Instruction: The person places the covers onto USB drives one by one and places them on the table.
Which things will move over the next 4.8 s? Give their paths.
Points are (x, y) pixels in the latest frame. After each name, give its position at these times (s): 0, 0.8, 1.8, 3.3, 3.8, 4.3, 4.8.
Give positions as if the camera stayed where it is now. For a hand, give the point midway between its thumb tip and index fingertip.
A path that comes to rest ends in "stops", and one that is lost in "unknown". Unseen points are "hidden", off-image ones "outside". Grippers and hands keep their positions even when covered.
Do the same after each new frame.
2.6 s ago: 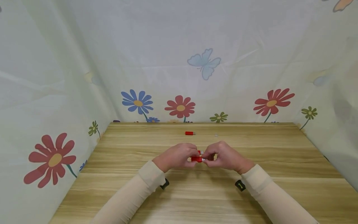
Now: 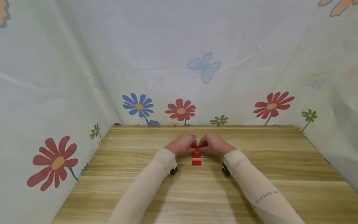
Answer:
left hand: (199, 149) (198, 149) (196, 149) (193, 136) (192, 137) (190, 138) (191, 141)
right hand: (201, 149) (201, 149) (202, 148) (218, 138) (222, 141) (219, 140) (216, 144)

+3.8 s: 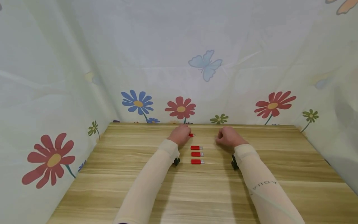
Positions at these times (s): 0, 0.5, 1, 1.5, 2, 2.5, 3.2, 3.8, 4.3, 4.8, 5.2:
red USB drive: (190, 135) (188, 135) (188, 138) (193, 144) (194, 148) stops
clear USB cover: (217, 138) (216, 140) (213, 143) (209, 146) (207, 149) (206, 150) (204, 151) stops
left hand: (192, 135) (190, 137) (191, 139) (195, 145) (196, 148) (198, 150) stops
right hand: (221, 140) (219, 139) (215, 143) (211, 146) (209, 150) (209, 151) (207, 151) (206, 152) (205, 152) (204, 150) (202, 149)

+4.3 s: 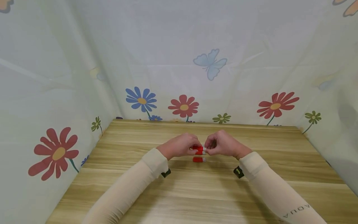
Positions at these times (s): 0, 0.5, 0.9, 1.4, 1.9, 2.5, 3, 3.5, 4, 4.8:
red USB drive: (198, 149) (197, 147) (197, 147) (197, 147) (199, 144) (198, 139) stops
clear USB cover: (205, 149) (204, 147) (203, 147) (203, 147) (204, 144) (203, 139) stops
left hand: (201, 150) (200, 149) (200, 149) (199, 149) (200, 147) (199, 141) stops
right hand: (208, 150) (206, 148) (204, 147) (204, 147) (204, 146) (203, 140) stops

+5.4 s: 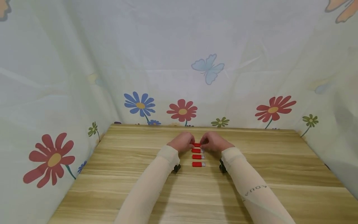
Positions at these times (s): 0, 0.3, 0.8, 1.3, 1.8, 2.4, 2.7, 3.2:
left hand: (196, 145) (196, 145) (197, 144) (192, 141) (186, 132) stops
right hand: (203, 145) (202, 145) (203, 144) (208, 141) (217, 132) stops

